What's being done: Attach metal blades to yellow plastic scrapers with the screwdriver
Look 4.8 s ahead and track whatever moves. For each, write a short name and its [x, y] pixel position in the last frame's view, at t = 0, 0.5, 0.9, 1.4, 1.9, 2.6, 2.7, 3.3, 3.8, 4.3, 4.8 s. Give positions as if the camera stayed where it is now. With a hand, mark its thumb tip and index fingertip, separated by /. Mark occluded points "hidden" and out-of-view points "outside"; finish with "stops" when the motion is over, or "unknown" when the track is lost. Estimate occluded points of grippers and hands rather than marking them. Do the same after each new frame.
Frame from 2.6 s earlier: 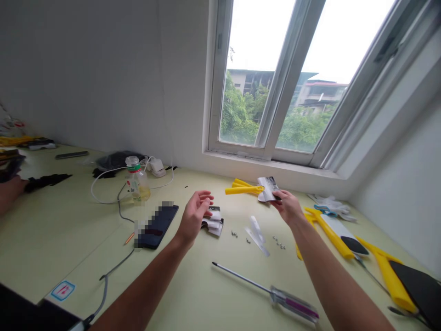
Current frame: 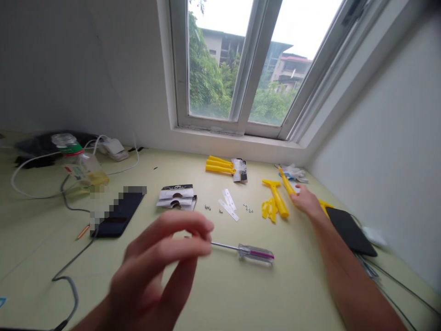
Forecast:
yellow plastic scraper handle: [289, 188] [193, 201] [189, 211] [194, 217] [205, 231] [200, 236] [202, 235] [205, 232] [207, 233] [211, 235] [212, 235]
metal scraper blade: [229, 210] [227, 207] [225, 205] [231, 205] [239, 183] [225, 186] [225, 183] [216, 187] [220, 191] [221, 196] [223, 197]
right hand: [291, 194]/[294, 186] [219, 210]/[214, 209] [230, 210]/[227, 203] [232, 205]/[231, 207] [239, 181]/[239, 176] [229, 188]/[235, 187] [229, 186]/[236, 186] [225, 193]/[228, 195] [228, 201]/[227, 190] [231, 206]/[226, 191] [232, 210]/[229, 203]

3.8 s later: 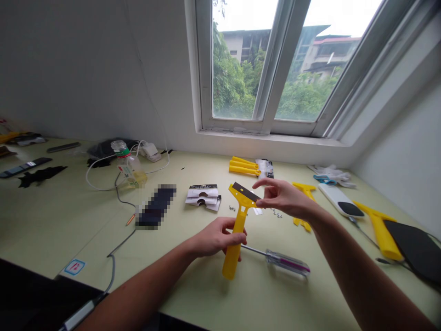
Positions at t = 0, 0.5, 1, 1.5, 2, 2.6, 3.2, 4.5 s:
yellow plastic scraper handle: [237, 231] [239, 234] [239, 235] [239, 240] [229, 250] [214, 241] [216, 246] [212, 242]
metal scraper blade: [246, 192] [247, 197] [248, 198] [247, 200] [232, 207] [225, 203] [229, 209] [224, 204]
left hand: [248, 236]/[246, 237] [250, 244]/[248, 242] [250, 249]/[247, 245] [250, 252]/[249, 246] [239, 216]/[242, 220] [224, 199]/[221, 212] [231, 206]/[228, 216] [228, 200]/[223, 209]
right hand: [256, 203]/[253, 191] [259, 208]/[252, 192] [260, 212]/[256, 205] [260, 214]/[270, 214] [247, 223]/[258, 223] [269, 199]/[270, 203] [235, 210]/[237, 213] [272, 201]/[269, 201]

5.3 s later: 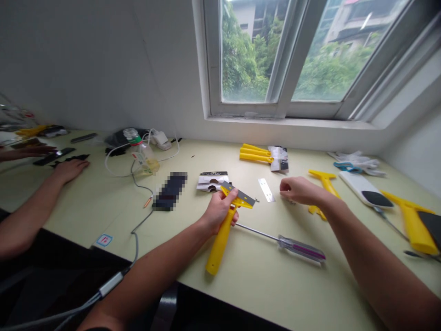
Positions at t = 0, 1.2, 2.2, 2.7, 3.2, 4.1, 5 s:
metal scraper blade: [239, 193] [241, 195] [240, 196] [240, 196] [239, 195] [242, 198] [246, 202]
yellow plastic clamp plate: hidden hidden [322, 203] [328, 206] [320, 202] [322, 200] [278, 186]
yellow plastic clamp plate: [323, 206] [323, 206] [323, 205] [322, 204] [319, 209] [332, 212] [325, 203]
left hand: [238, 188]/[235, 198] [242, 190]/[239, 200] [242, 191]/[238, 200] [240, 190]/[238, 201] [242, 191]/[238, 200] [243, 192]/[241, 202] [236, 189]/[243, 205]
right hand: [282, 194]/[282, 195] [308, 180]/[300, 180] [323, 214]/[310, 195] [327, 204]/[327, 201] [332, 203]/[326, 196] [321, 202]/[321, 201] [285, 189]/[285, 188]

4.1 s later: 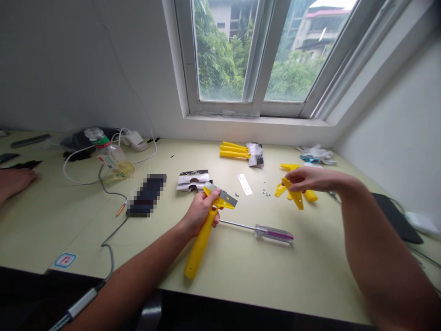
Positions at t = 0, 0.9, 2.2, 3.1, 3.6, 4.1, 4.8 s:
metal scraper blade: [221, 194] [226, 198] [224, 194] [229, 194] [230, 197] stops
yellow plastic clamp plate: [291, 189] [254, 180] [225, 201] [227, 201] [227, 201] stops
yellow plastic clamp plate: [298, 199] [291, 192] stops
left hand: [221, 189]/[221, 199] [216, 186]/[223, 201] [223, 191]/[223, 199] [231, 200]/[226, 202] [229, 200]/[226, 200] [233, 201]/[227, 202] [233, 203]/[228, 204]
right hand: [290, 191]/[290, 190] [260, 182]/[260, 181] [224, 199]/[226, 200] [230, 194]/[231, 198] [229, 196]/[229, 200] [231, 197]/[233, 202] [234, 200]/[236, 204]

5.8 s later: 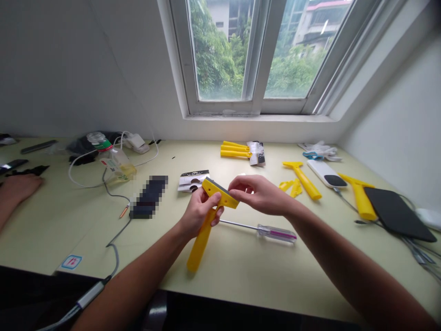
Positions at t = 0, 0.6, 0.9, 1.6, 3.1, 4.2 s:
yellow plastic scraper handle: [206, 226] [203, 222] [206, 224] [207, 227] [209, 239] [208, 233]
metal scraper blade: [223, 188] [211, 181] [213, 183] [219, 187] hidden [239, 209]
yellow plastic clamp plate: [220, 194] [210, 188] [212, 190] [217, 192] [230, 208] [233, 209]
small metal screw: hidden hidden hidden [268, 181] [222, 201] [227, 200]
left hand: [222, 193]/[218, 195] [215, 186]/[208, 189] [216, 188]/[211, 191] [220, 190]/[215, 193] [236, 207]/[231, 206] [236, 210]/[231, 195]
right hand: [233, 191]/[232, 194] [254, 182]/[252, 184] [242, 194]/[242, 195] [271, 182]/[269, 183] [226, 202]/[225, 205] [227, 200]/[227, 196]

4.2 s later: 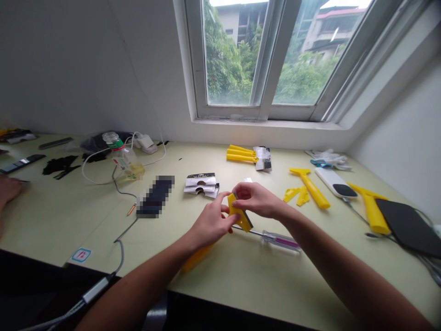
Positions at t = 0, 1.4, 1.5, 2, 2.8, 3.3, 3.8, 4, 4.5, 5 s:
yellow plastic scraper handle: [214, 236] [222, 216] [216, 211] [211, 204] [207, 211] [208, 214] [208, 214] [208, 213] [209, 215] [212, 219]
metal scraper blade: [245, 213] [244, 199] [239, 192] [230, 184] [213, 171] [216, 173] [216, 174] [217, 174] [220, 176] [225, 181]
yellow plastic clamp plate: [239, 213] [239, 201] [234, 194] [226, 187] [213, 177] [216, 179] [216, 180] [217, 180] [219, 183] [223, 186]
small metal screw: [233, 204] hidden hidden hidden [204, 177] [207, 179] [208, 180] [209, 180] [211, 182] [216, 185]
small metal screw: hidden hidden hidden [243, 198] [232, 222] [235, 230] [235, 230] [235, 228] [234, 225] [237, 190]
left hand: [242, 215]/[237, 199] [228, 212]/[238, 202] [224, 206]/[235, 194] [220, 199]/[231, 183] [216, 185]/[214, 181] [217, 187]/[217, 184] [219, 187]/[219, 183] [220, 187]/[217, 182] [220, 189]/[219, 185] [228, 194]/[225, 188]
right hand: [234, 204]/[233, 199] [245, 185]/[242, 182] [247, 186]/[244, 186] [246, 200]/[246, 203] [238, 224]/[233, 222] [241, 207]/[237, 208] [245, 223]/[240, 223] [238, 232]/[234, 228] [245, 229]/[242, 235] [240, 192]/[239, 194]

